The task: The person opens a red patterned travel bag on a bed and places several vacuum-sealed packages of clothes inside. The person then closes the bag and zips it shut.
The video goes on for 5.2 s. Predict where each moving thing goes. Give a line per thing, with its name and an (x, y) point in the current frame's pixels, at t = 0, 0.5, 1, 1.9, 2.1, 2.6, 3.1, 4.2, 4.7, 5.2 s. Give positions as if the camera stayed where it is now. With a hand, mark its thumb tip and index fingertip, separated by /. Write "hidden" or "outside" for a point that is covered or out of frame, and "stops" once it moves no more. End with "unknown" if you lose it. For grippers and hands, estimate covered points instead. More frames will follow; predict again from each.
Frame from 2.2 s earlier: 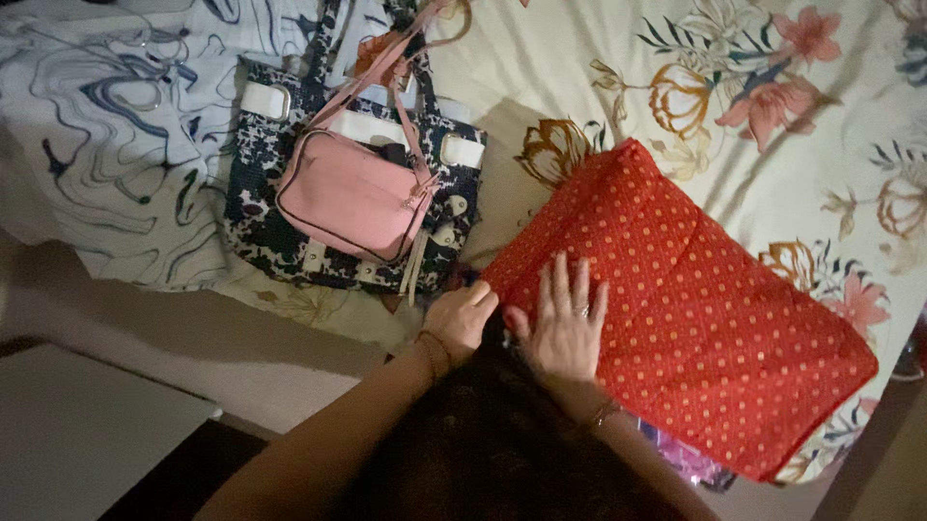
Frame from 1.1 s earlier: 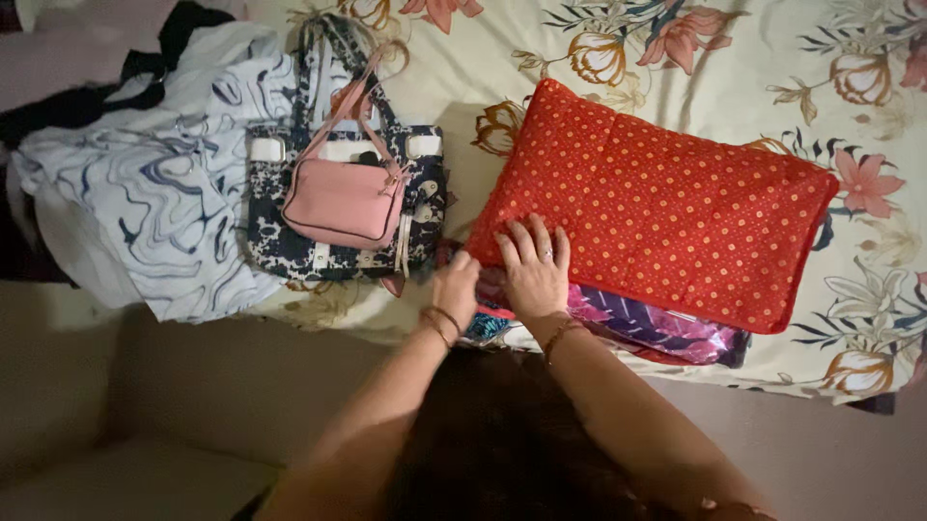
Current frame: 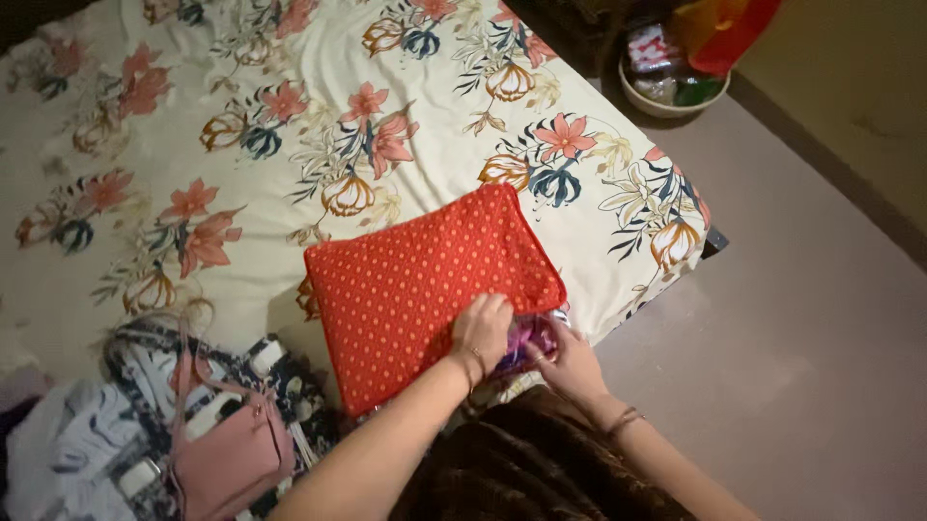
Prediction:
red patterned travel bag: (432, 297) (429, 294) (443, 290) (449, 300) (443, 294) (432, 267) (426, 269) (422, 295) (441, 299) (446, 291)
plastic-wrapped pink and purple clothes package: (521, 344) (490, 322) (499, 344) (561, 303) stops
left hand: (508, 314)/(507, 315) (461, 286)/(463, 296) (495, 298)/(477, 313) (523, 384)/(521, 357) (513, 286)/(505, 295) (494, 134)/(500, 139) (517, 188)/(521, 191) (521, 184)/(517, 182) (584, 331)/(589, 300) (556, 334)/(564, 315)
right hand: (532, 347)/(548, 320) (511, 312)/(518, 280) (472, 281)/(469, 243) (505, 293)/(505, 257) (494, 296)/(499, 262) (494, 291)/(505, 259) (527, 204)/(518, 201) (559, 285)/(556, 286) (581, 344)/(571, 341) (575, 338)/(573, 342)

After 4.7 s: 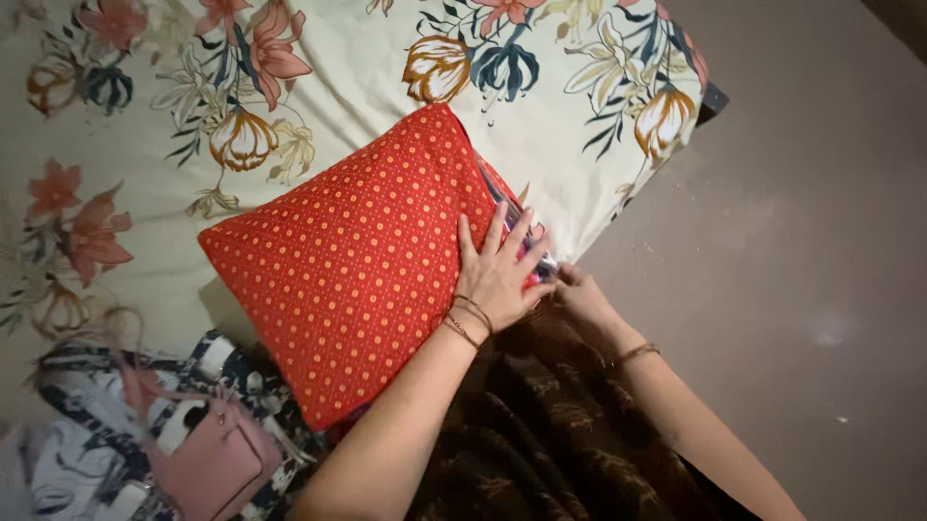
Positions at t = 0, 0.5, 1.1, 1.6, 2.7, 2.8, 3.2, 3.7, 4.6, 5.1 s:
red patterned travel bag: (369, 263) (372, 251) (371, 263) (327, 244) (294, 260) (284, 275) (277, 268) (273, 291) (291, 276) (288, 277)
left hand: (545, 280)/(548, 237) (515, 276)/(522, 250) (531, 262)/(527, 223) (517, 259)/(507, 228) (323, 349)/(315, 346) (294, 377)/(280, 376) (282, 371)/(281, 371) (278, 398)/(267, 399) (303, 377)/(299, 378) (302, 374)/(303, 374)
right hand: (547, 275)/(536, 271) (540, 268)/(538, 272) (538, 270)/(544, 266) (316, 314)/(267, 300) (274, 368)/(235, 371) (280, 373)/(237, 376) (282, 376)/(241, 393) (274, 372)/(245, 385) (255, 370)/(255, 365) (291, 360)/(237, 360)

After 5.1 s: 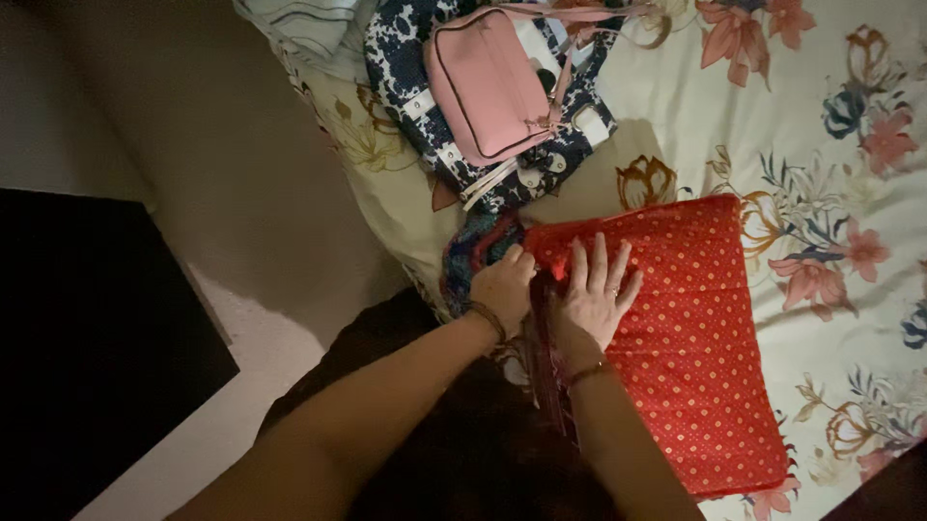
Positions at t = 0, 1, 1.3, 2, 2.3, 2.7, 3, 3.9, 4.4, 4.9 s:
red patterned travel bag: (659, 347) (681, 353) (681, 350) (687, 350) (684, 349) (683, 350) (685, 352) (667, 345) (673, 333) (672, 329)
left hand: (528, 274)/(524, 271) (552, 284)/(547, 269) (552, 258)/(539, 248) (552, 240)/(543, 235) (545, 236)/(539, 231) (564, 309)/(546, 301) (564, 335)/(554, 308) (553, 307)/(544, 303) (540, 315)/(533, 296) (548, 347)/(546, 316)
right hand: (554, 282)/(580, 237) (559, 301)/(564, 268) (562, 293)/(564, 277) (574, 296)/(581, 296) (574, 309)/(586, 314) (587, 334)/(613, 315) (582, 351)/(646, 309) (565, 358)/(562, 334) (553, 353)/(575, 295) (558, 353)/(580, 288)

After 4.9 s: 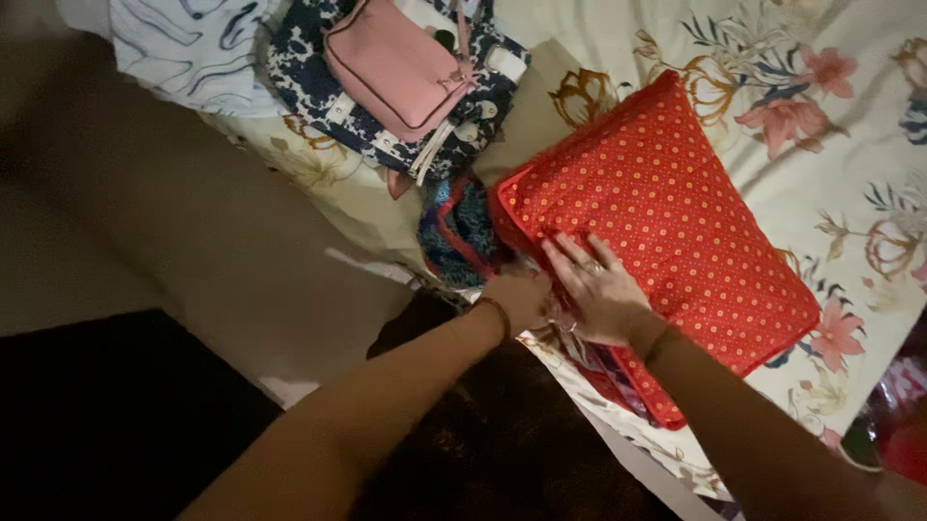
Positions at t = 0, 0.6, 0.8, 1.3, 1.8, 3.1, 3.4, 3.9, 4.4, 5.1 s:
red patterned travel bag: (655, 249) (677, 268) (673, 265) (664, 298) (637, 294) (672, 348) (679, 365) (676, 350) (655, 335) (665, 327)
left hand: (549, 314)/(537, 285) (569, 337)/(573, 328) (578, 356)/(584, 350) (599, 414)/(598, 406) (597, 453)/(592, 450) (636, 496)/(653, 469) (647, 487)/(666, 470) (638, 481)/(639, 470) (637, 499)/(631, 483) (705, 319)/(727, 278)
right hand: (555, 315)/(551, 246) (619, 356)/(644, 316) (617, 365)/(649, 331) (641, 446)/(703, 441) (648, 492)/(682, 497) (656, 506)/(661, 501) (678, 505)/(684, 505) (694, 495)/(700, 492) (775, 432)/(773, 426) (738, 316)/(783, 309)

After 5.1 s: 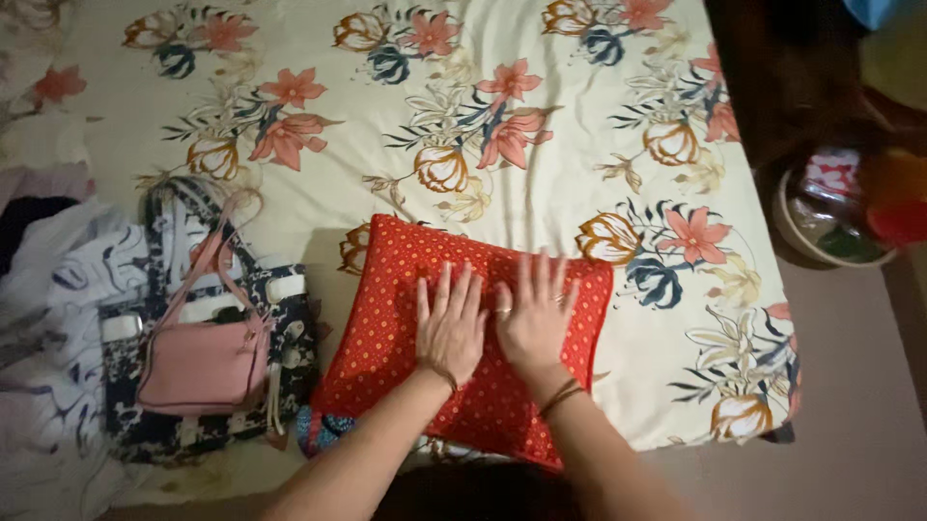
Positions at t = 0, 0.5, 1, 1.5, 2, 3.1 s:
red patterned travel bag: (466, 340) (473, 323) (473, 314) (474, 323) (473, 338) (502, 334)
left hand: (485, 312)/(475, 274) (479, 309)/(482, 261) (479, 313)/(483, 266) (484, 311)/(486, 264) (487, 321)/(486, 276) (406, 284)/(389, 301)
right hand: (504, 289)/(528, 257) (488, 286)/(505, 251) (489, 283)/(501, 252) (492, 287)/(502, 255) (493, 308)/(505, 274) (611, 330)/(619, 349)

